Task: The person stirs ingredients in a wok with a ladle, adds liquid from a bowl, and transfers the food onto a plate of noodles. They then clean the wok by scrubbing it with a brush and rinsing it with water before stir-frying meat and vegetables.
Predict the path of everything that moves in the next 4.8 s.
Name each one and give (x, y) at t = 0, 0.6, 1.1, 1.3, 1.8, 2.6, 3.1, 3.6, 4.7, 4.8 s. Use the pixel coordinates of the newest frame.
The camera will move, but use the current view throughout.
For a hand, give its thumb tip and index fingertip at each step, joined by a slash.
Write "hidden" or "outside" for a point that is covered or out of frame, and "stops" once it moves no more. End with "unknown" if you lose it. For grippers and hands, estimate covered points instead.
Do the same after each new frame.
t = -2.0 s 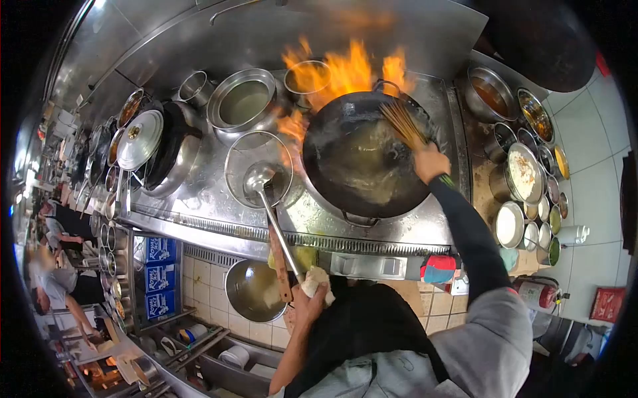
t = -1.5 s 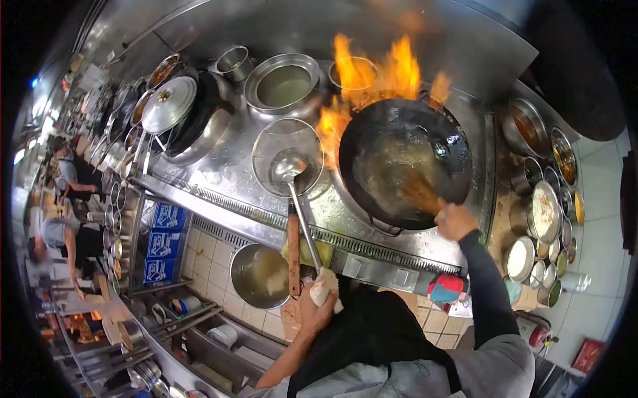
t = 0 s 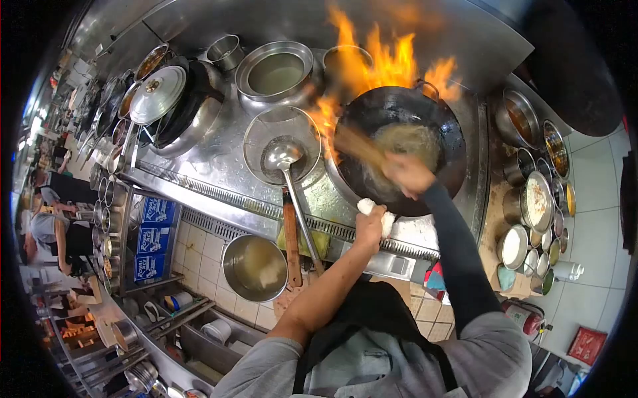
bamboo wok brush: (369, 153) (407, 150) (401, 153) (430, 176) (422, 170) (400, 173) (408, 192) (401, 187) (457, 208) (477, 228)
white folded cloth: (376, 215) (376, 217) (376, 218) (376, 217) (376, 217) (375, 217) (376, 216) (376, 216) (369, 218) (362, 223)
left hand: (382, 206)/(385, 211) (383, 208)/(385, 212) (382, 210)/(384, 212) (383, 209)/(385, 212) (384, 208)/(385, 213) (383, 209)/(384, 212) (384, 207)/(386, 212) (382, 207)/(384, 211) (377, 211)/(376, 207) (370, 217)/(369, 210)
right hand: (391, 175)/(390, 159) (411, 176)/(414, 164) (417, 174)/(418, 164) (435, 189)/(438, 179) (431, 183)/(432, 171) (413, 194)/(413, 179) (424, 211)/(421, 194) (411, 199)/(412, 187) (463, 238)/(469, 216) (476, 261)/(484, 241)

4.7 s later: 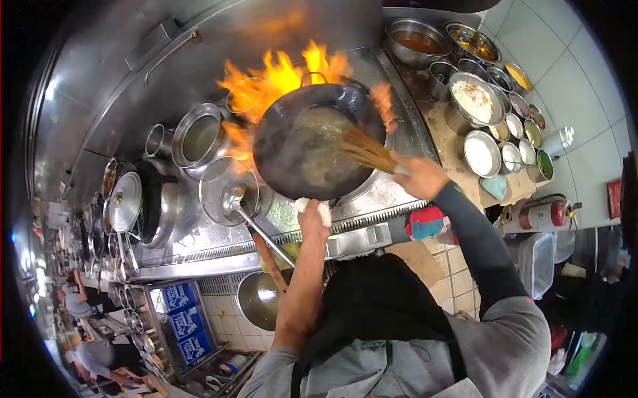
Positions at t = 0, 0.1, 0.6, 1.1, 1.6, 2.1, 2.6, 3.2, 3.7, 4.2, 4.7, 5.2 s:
large black wok: (319, 142) (315, 148) (312, 166) (318, 157) (328, 133) (328, 133) (316, 151) (319, 139) stops
bamboo wok brush: (376, 155) (403, 160) (428, 190) (393, 196) (347, 187) (374, 207) outside (343, 117) (317, 151) (321, 169) (290, 164) (299, 144)
white folded cloth: (314, 210) (310, 217) (301, 243) (304, 237) (306, 220) (302, 218) (313, 219) (323, 200) stops
left hand: (317, 200)/(316, 197) (314, 208)/(311, 203) (306, 234)/(303, 231) (313, 232)/(300, 226) (320, 220)/(298, 214) (316, 218)/(293, 210) (316, 209)/(310, 210) (325, 196)/(318, 203) (323, 196)/(317, 203) (323, 194)/(319, 202) stops
right hand: (399, 177)/(395, 155) (421, 190)/(421, 168) (438, 202)/(431, 194) (411, 216)/(405, 201) (374, 204)/(370, 180) (388, 221)/(385, 200) (406, 27)/outside (353, 130)/(353, 122) (331, 152)/(330, 144) (344, 163)/(344, 152) (310, 166)/(311, 158) (320, 151)/(324, 138)

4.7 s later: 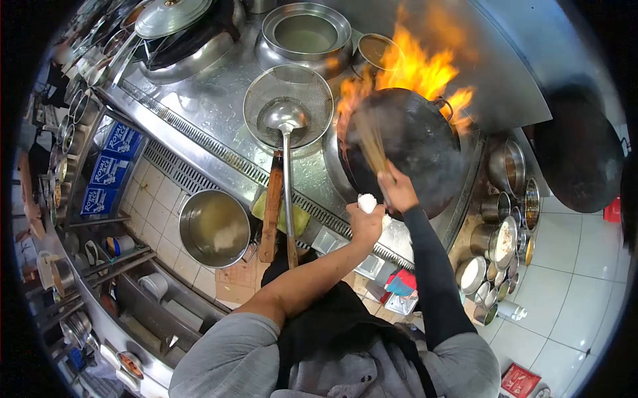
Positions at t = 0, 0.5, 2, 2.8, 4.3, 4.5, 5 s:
bamboo wok brush: (375, 152) (393, 144) (430, 251) stops
long steel ladle with wooden grip: (288, 182) (288, 182) (288, 182) (288, 182) (456, 251) (458, 258) (466, 253)
white folded cloth: (371, 207) (370, 205) (280, 370) (156, 366) (369, 155) (389, 137) (423, 153)
small steel bowl: hidden hidden outside (129, 378) (424, 186) (435, 183) (478, 188)
meat pieces with chopped vegetables: hidden hidden outside (128, 373) (391, 159) (402, 161) (408, 173)
left hand: (380, 206)/(362, 205) (382, 203)/(363, 205) (280, 364)/(278, 359) (143, 369)/(146, 363) (377, 162)/(366, 152) (400, 156)/(398, 145) (441, 170)/(445, 164)
right hand: (391, 175)/(393, 167) (406, 171)/(413, 163) unknown

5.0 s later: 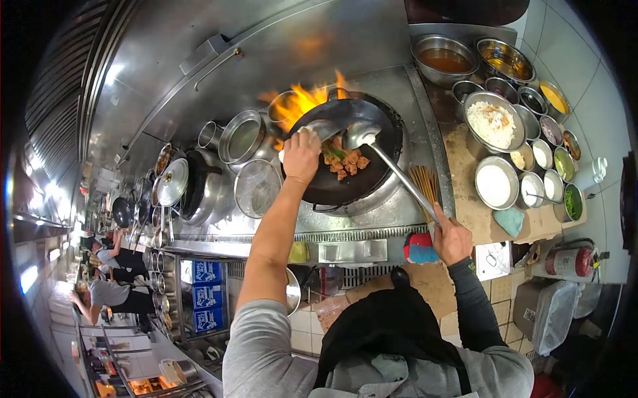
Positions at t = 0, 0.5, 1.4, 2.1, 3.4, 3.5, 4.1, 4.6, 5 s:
large black wok: (342, 152) (342, 152) (342, 152) (342, 152) (334, 174) (335, 157) (336, 154) (339, 155) (335, 169)
long steel ladle with wooden grip: (401, 176) (392, 183) (458, 85) (395, 184) (352, 238) (350, 202) (352, 199) (351, 205) (346, 230)
white folded cloth: (284, 155) (282, 145) hidden (319, 240) (326, 232) (328, 219) (333, 223) (340, 216) (336, 227)
small steel bowl: (319, 133) (302, 142) hidden hidden hidden hidden hidden hidden hidden
meat pieces with chopped vegetables: (345, 160) (345, 160) (345, 160) (345, 160) (331, 167) (335, 159) (340, 149) (340, 157) (337, 168)
left hand: (315, 147)/(315, 141) (304, 161)/(300, 150) outside (299, 229)/(318, 230) (327, 218)/(330, 219) (331, 212)/(333, 213) (335, 215)/(337, 215) (341, 211)/(343, 212) (336, 218)/(340, 220)
right hand: (440, 230)/(439, 205) (429, 234)/(428, 210) (467, 136)/(473, 121) (402, 214)/(406, 200) (388, 268)/(387, 246) (375, 235)/(375, 215) (375, 236)/(376, 216) (383, 236)/(380, 217) (391, 264)/(384, 240)

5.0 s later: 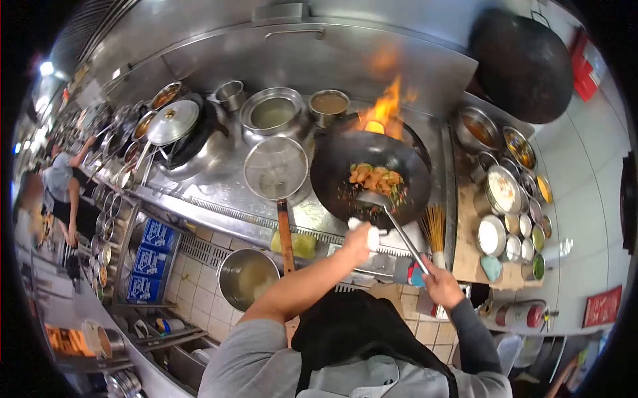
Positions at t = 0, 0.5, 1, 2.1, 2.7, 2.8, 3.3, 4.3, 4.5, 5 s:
large black wok: (371, 180) (373, 183) (371, 183) (372, 182) (376, 178) (376, 172) (375, 169) (377, 183) (366, 194) (359, 191)
long steel ladle with wooden grip: (403, 235) (408, 238) (408, 235) (404, 237) (407, 228) (403, 212) (401, 220) (399, 238) (385, 233) (376, 235)
white folded cloth: (366, 233) (367, 234) (365, 236) (364, 232) (363, 226) (360, 231) (361, 224) (341, 249) (337, 255) (335, 261)
meat pieces with chopped vegetables: (376, 180) (377, 177) (371, 177) (375, 178) (377, 177) (376, 172) (377, 172) (382, 184) (369, 196) (362, 193)
left hand: (369, 224)/(371, 227) (368, 225)/(373, 228) (368, 228)/(371, 229) (366, 224)/(370, 227) (365, 217)/(369, 222) (363, 226)/(365, 229) (364, 219)/(367, 220) (348, 250)/(343, 241) (345, 247)/(347, 248) (344, 256)/(344, 256)
right hand: (425, 274)/(424, 253) (427, 275)/(428, 253) (427, 278)/(428, 256) (424, 277)/(424, 255) (422, 268)/(422, 250) (413, 251)/(416, 233) (415, 258)/(417, 238) (400, 249)/(400, 241) (394, 241)/(392, 249) (386, 248)/(386, 247)

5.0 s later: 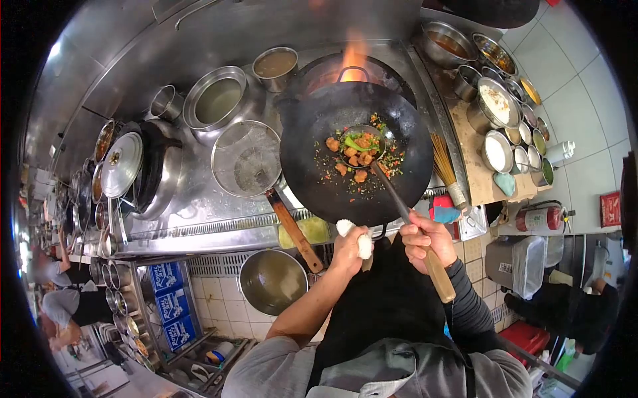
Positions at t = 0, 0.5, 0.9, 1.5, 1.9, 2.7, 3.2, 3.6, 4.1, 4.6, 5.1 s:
large black wok: (356, 153) (364, 132) (365, 151) (328, 317) (314, 392) outside outside outside (305, 392) outside outside
long steel ladle with wooden grip: (399, 202) (412, 190) (414, 191) (397, 277) outside outside outside outside (326, 374) (318, 386) outside
white folded cloth: (357, 238) (343, 222) (358, 232) (373, 348) (358, 387) outside (362, 397) outside (362, 390) (372, 396) (370, 397)
meat pieces with chopped vegetables: (357, 151) (361, 128) (364, 145) (292, 282) outside outside stops
left hand: (364, 229)/(364, 229) (351, 221)/(340, 209) (365, 222)/(362, 221) (375, 342)/(371, 336) (356, 386)/(352, 383) outside outside/(354, 395) outside (353, 390)/(350, 388) (368, 395)/(355, 397) outside/(363, 396)
right hand: (415, 214)/(414, 212) (431, 214)/(426, 207) (432, 202)/(433, 206) (442, 265)/(420, 270) outside outside outside outside (377, 365)/(357, 359) (352, 384)/(333, 376) outside

